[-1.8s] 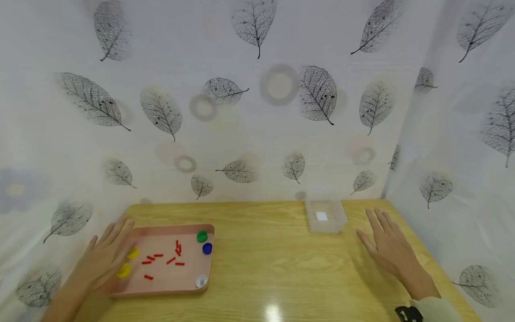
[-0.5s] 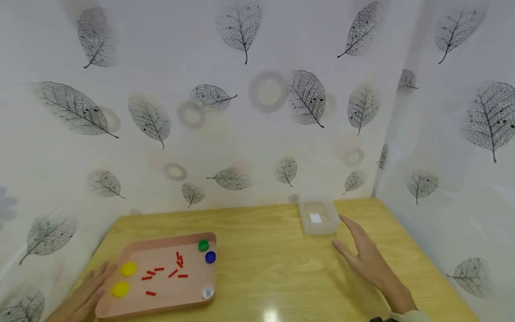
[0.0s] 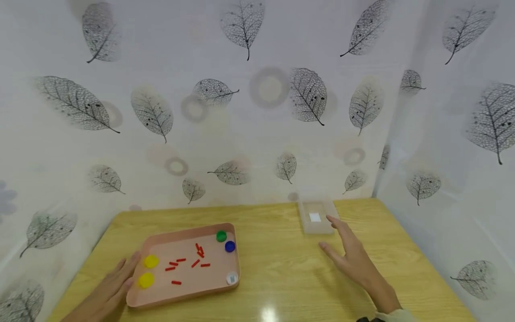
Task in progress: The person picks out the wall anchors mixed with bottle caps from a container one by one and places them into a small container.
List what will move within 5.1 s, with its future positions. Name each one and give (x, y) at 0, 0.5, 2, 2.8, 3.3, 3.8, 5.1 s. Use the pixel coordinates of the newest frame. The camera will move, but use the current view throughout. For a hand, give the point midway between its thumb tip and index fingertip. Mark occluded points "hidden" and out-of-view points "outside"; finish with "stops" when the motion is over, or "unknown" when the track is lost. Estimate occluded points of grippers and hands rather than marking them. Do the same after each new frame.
pink plastic tray: (186, 265) (212, 263) (263, 260) (255, 260) stops
red wall anchor: (205, 265) (205, 265) (205, 265) (205, 265) (205, 265) (258, 251) (245, 243)
left hand: (137, 265) (165, 261) (218, 253) (209, 256) (212, 255) unknown
right hand: (323, 230) (308, 230) (281, 242) (270, 250) (270, 257) stops

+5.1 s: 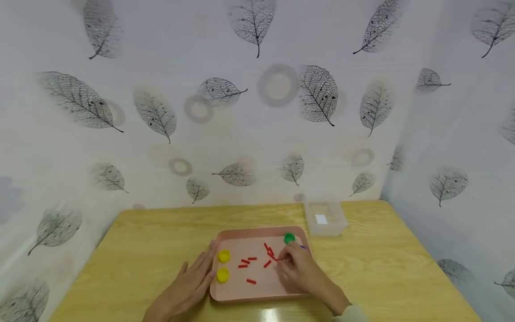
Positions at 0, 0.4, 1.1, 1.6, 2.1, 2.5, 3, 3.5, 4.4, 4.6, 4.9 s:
red wall anchor: (279, 260) (285, 249) (310, 218) (322, 206) (328, 207) (329, 211) (327, 212) hidden hidden hidden hidden
right hand: (278, 263) (285, 251) (311, 221) (323, 209) (330, 210) (330, 214) (328, 215) (328, 215) (304, 223) (292, 229) (275, 241)

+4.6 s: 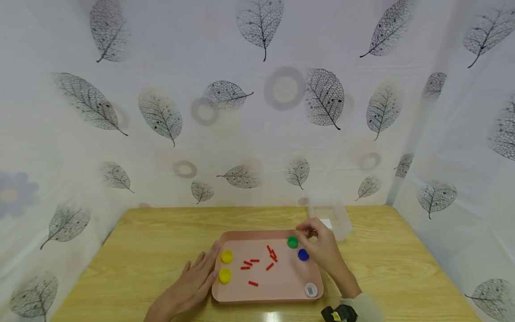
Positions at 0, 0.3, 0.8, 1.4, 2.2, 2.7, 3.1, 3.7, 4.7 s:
red wall anchor: (253, 284) (253, 284) (253, 284) (253, 284) (252, 284) (253, 279) (262, 268) (287, 246) (325, 215)
right hand: (297, 233) (279, 244) (261, 270) (253, 286) (252, 288) (254, 282) (262, 270) (288, 248) (327, 219)

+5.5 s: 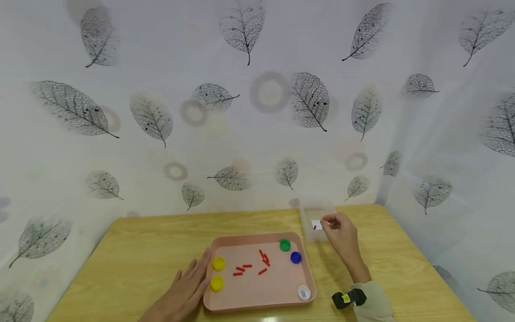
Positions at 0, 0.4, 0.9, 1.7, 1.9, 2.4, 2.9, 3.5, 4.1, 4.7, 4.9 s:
red wall anchor: (262, 271) (262, 271) (262, 271) (262, 271) (262, 271) (262, 271) (260, 273) (261, 270) (272, 256) (288, 239) (295, 233)
right hand: (324, 222) (324, 221) (309, 227) (277, 247) (272, 254) (266, 269) (262, 275) (264, 272) (275, 258) (292, 243) (300, 236)

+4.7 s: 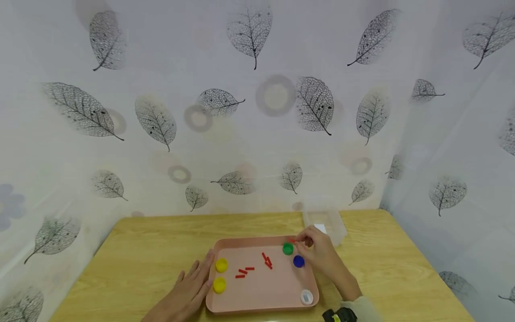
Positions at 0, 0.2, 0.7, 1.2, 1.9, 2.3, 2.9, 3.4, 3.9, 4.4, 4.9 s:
red wall anchor: (295, 240) (301, 234) (316, 225) (323, 223) (311, 228) stops
right hand: (296, 244) (304, 237) (320, 230) (327, 228) (327, 227) (327, 227) (314, 229) (299, 234) (267, 249) (249, 265) (239, 275)

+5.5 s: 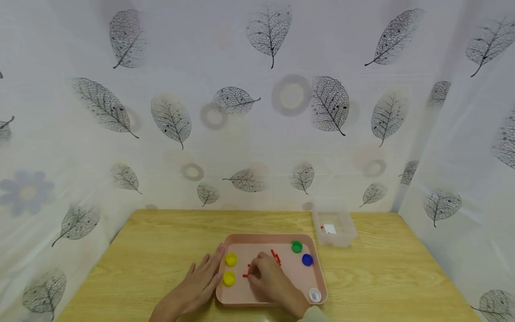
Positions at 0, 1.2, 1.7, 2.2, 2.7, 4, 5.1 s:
red wall anchor: (246, 276) (274, 242) (300, 224) (328, 214) (344, 218) hidden hidden
right hand: (247, 279) (276, 247) (303, 229) (330, 218) (348, 223) (333, 219) (262, 243)

